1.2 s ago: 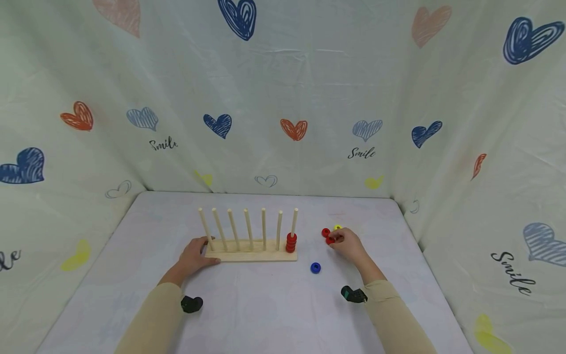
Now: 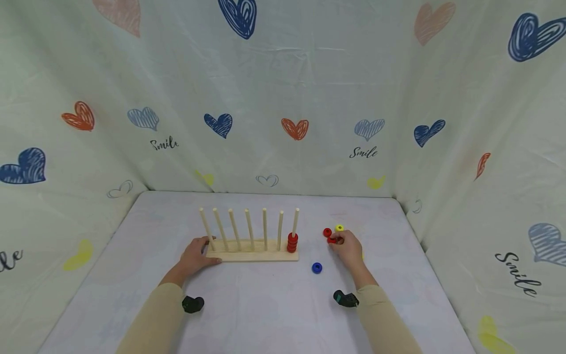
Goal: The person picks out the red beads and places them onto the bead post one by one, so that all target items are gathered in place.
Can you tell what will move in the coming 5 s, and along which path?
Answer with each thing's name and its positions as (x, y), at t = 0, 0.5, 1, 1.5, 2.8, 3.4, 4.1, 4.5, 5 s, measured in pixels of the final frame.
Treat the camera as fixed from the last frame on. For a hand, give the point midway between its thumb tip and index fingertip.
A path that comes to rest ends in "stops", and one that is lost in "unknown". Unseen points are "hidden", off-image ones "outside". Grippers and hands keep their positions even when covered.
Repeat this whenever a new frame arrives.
red bead: (332, 241) (331, 240) (331, 240) (332, 240) (329, 235) (328, 232) (325, 230) (322, 227) (320, 224)
right hand: (329, 245) (329, 244) (329, 243) (329, 243) (327, 237) (325, 234) (321, 232) (318, 229) (315, 226)

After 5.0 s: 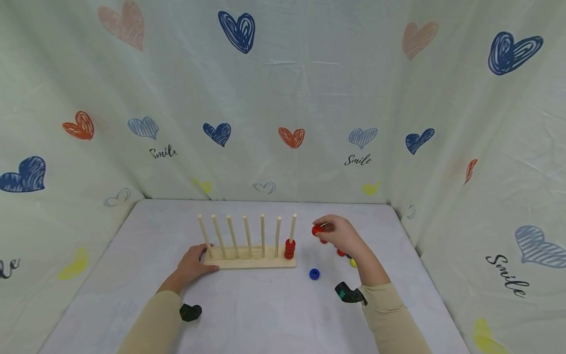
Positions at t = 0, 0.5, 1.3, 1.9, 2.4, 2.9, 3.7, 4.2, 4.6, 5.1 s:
red bead: (317, 229) (315, 225) (310, 217) (306, 213) (302, 212) (298, 212) (296, 212) stops
right hand: (312, 231) (310, 227) (305, 219) (299, 215) (295, 213) (292, 213) (289, 213) (288, 215) stops

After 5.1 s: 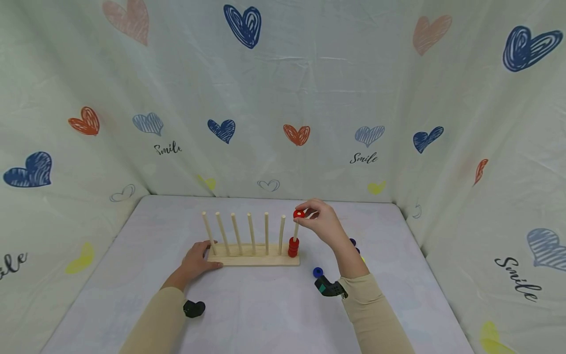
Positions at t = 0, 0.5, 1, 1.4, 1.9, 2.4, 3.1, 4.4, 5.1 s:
red bead: (299, 214) (299, 215) (298, 216) (295, 236) stops
right hand: (292, 217) (293, 217) (292, 218) (293, 218) (296, 220) (300, 222) (308, 226) (318, 236) (321, 240)

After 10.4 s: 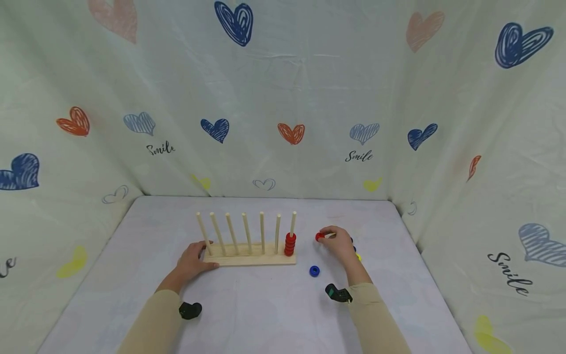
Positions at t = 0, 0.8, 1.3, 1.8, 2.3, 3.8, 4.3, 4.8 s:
red bead: (320, 237) (317, 234) (315, 229) (314, 226) (311, 220) (299, 211) stops
right hand: (318, 238) (314, 235) (312, 229) (311, 226) (309, 220) (296, 212) stops

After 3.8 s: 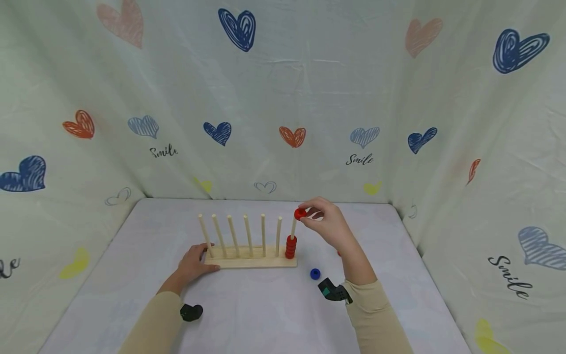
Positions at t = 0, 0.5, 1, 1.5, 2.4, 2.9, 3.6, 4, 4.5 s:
red bead: (300, 213) (297, 212) (296, 212) (296, 213) (295, 215) (295, 216) (295, 217) (292, 234) (292, 234)

